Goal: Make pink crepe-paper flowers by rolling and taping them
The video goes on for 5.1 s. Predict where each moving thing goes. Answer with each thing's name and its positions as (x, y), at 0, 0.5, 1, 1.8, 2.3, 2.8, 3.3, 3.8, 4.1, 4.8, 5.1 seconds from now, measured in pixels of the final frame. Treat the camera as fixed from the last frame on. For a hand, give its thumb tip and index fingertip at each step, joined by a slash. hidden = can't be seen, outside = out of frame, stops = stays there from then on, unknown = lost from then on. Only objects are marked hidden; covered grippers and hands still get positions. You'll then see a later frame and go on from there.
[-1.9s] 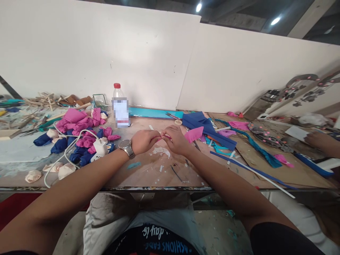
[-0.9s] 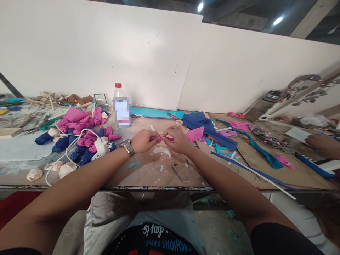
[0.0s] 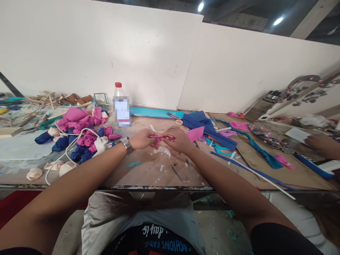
left hand: (159, 142)/(160, 144) (164, 138)/(159, 142) (162, 136)/(160, 139) (160, 137)/(159, 140) (159, 137)/(158, 142) (160, 140)/(159, 144) (165, 136)/(160, 142) (164, 137)/(160, 141) (162, 137)/(159, 141) (159, 137)/(157, 140) (159, 137)/(157, 142)

